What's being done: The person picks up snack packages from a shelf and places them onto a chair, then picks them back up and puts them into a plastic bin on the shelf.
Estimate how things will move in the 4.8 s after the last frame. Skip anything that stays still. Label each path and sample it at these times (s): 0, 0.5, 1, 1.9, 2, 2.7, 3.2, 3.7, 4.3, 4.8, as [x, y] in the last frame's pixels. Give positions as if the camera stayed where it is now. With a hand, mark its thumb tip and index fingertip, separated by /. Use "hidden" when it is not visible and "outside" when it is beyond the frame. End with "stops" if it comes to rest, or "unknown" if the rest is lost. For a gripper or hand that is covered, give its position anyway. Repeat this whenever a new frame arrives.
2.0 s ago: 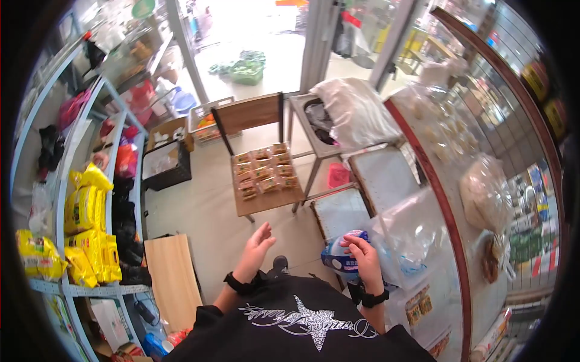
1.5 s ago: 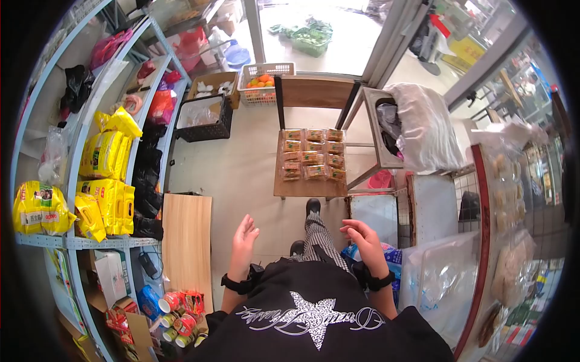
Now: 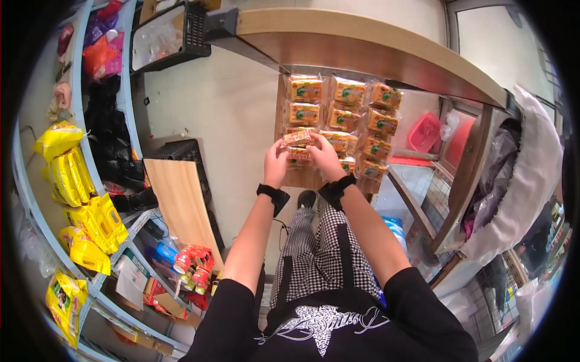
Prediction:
small red snack bar packet: [299, 138] [322, 254] outside outside outside outside [363, 356] [365, 357] hidden hidden
left hand: [284, 153]/[282, 141] [290, 265]/[291, 255] outside outside outside outside outside/[365, 361] outside outside outside
right hand: [305, 149]/[308, 136] [343, 266]/[346, 257] outside outside outside outside [365, 356]/[366, 354] [367, 353]/[367, 349] outside outside

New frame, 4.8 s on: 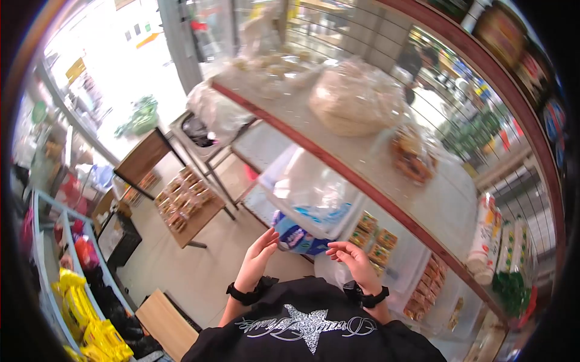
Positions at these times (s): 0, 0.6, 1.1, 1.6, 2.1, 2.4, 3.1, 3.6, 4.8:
small red snack bar packet: [179, 224] [179, 224] [179, 224] [179, 224] [179, 224] [176, 220] [148, 197] [132, 171] [169, 208]
left hand: [273, 245]/[273, 229] [138, 252]/[137, 242] [127, 237]/[128, 232] [130, 210]/[133, 211] [167, 223]/[167, 224] [170, 222]/[168, 223] [137, 199]/[134, 198] [118, 175]/[113, 173] [143, 196]/[148, 194]
right hand: [338, 253]/[329, 246] [182, 229]/[179, 226] [153, 201]/[153, 201] [151, 180]/[152, 184] [167, 215]/[171, 210] [170, 217]/[174, 212] [145, 189]/[145, 189] [131, 160]/[131, 155] [166, 202]/[168, 202]

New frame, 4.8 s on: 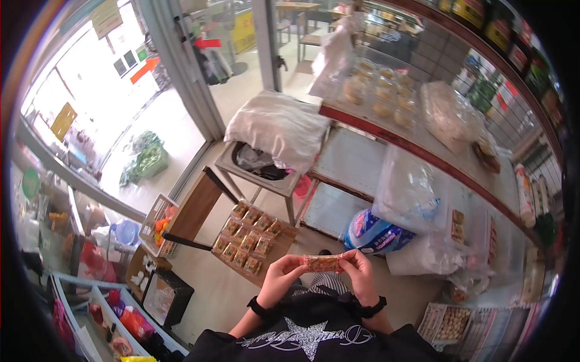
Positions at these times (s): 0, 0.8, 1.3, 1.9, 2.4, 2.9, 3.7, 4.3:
small red snack bar packet: [322, 263] [434, 274] [460, 270] [479, 264] [497, 260] [484, 258] hidden hidden
left hand: [304, 267]/[305, 261] [439, 276]/[438, 272] [469, 266]/[467, 262] [492, 253]/[490, 251] [506, 256]/[503, 252] [488, 260]/[487, 261] [497, 242]/[492, 234] [416, 269]/[403, 259]
right hand: [340, 260]/[341, 259] [460, 276]/[459, 275] [484, 272]/[483, 269] [495, 268]/[495, 267] [509, 260]/[508, 261] [492, 259]/[490, 259] [503, 252]/[499, 250] [469, 244]/[461, 243]

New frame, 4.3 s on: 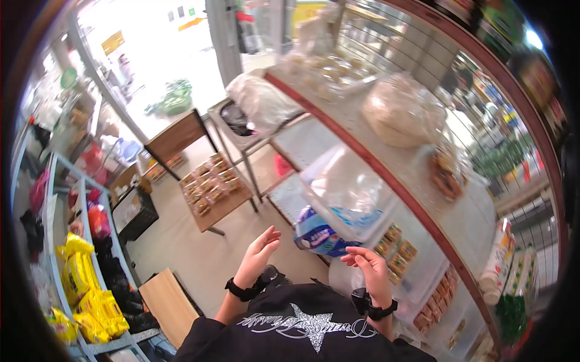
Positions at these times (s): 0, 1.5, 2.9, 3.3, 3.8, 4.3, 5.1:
yellow cake packet: [211, 186] [211, 186] [194, 161] [179, 129] [213, 137] [283, 230] [372, 271]
left hand: [274, 243]/[272, 227] [163, 167]/[163, 170] [182, 164]/[185, 166] [167, 129]/[170, 126] [200, 132]/[206, 134] [264, 216]/[274, 217] [361, 258]/[372, 249]
right hand: [356, 257]/[348, 250] [206, 124]/[203, 126] [200, 155]/[202, 154] [188, 122]/[188, 119] [213, 137]/[222, 132] [288, 242]/[299, 236] [379, 288]/[380, 287]

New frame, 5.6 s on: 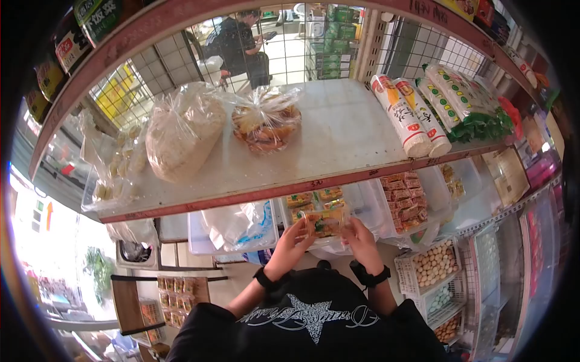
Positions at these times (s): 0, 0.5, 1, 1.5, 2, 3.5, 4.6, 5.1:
yellow cake packet: [325, 223] [330, 188] [326, 184] hidden hidden hidden hidden hidden
left hand: [312, 240]/[305, 220] [318, 189]/[320, 190] [325, 180]/[328, 182] [335, 183]/[337, 186] [325, 181]/[325, 179] outside [189, 316]/[193, 317] [186, 318]/[189, 318]
right hand: [344, 230]/[345, 222] [342, 187]/[340, 187] [336, 180]/[338, 176] [337, 189]/[339, 182] [350, 176]/[343, 175] [180, 346]/[177, 342] [184, 298]/[185, 294] [186, 301]/[187, 299]

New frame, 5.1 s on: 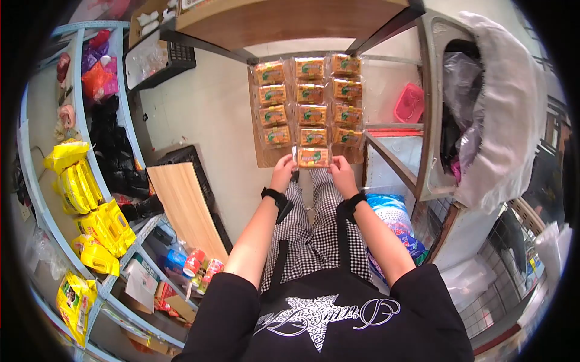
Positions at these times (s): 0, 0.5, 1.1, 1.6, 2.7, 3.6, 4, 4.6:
yellow cake packet: [314, 157] [302, 238] [362, 348] [377, 358] [380, 343] [380, 341] [380, 342] [368, 343]
clear bin of plastic bags: [423, 312] [423, 312] [423, 312] [423, 312] [417, 321] [437, 308] [440, 314] [438, 320]
left hand: [293, 161]/[291, 155] [267, 251]/[270, 229] [344, 361]/[356, 354] outside/[382, 358] [396, 326]/[395, 319] [414, 307]/[413, 295] [418, 313]/[409, 293] [413, 330]/[416, 318]
right hand: [330, 164]/[331, 160] [332, 257]/[331, 253] [363, 355]/[363, 353] outside [376, 351]/[376, 346] [376, 348]/[377, 344] [376, 349]/[376, 345] [365, 350]/[368, 347]

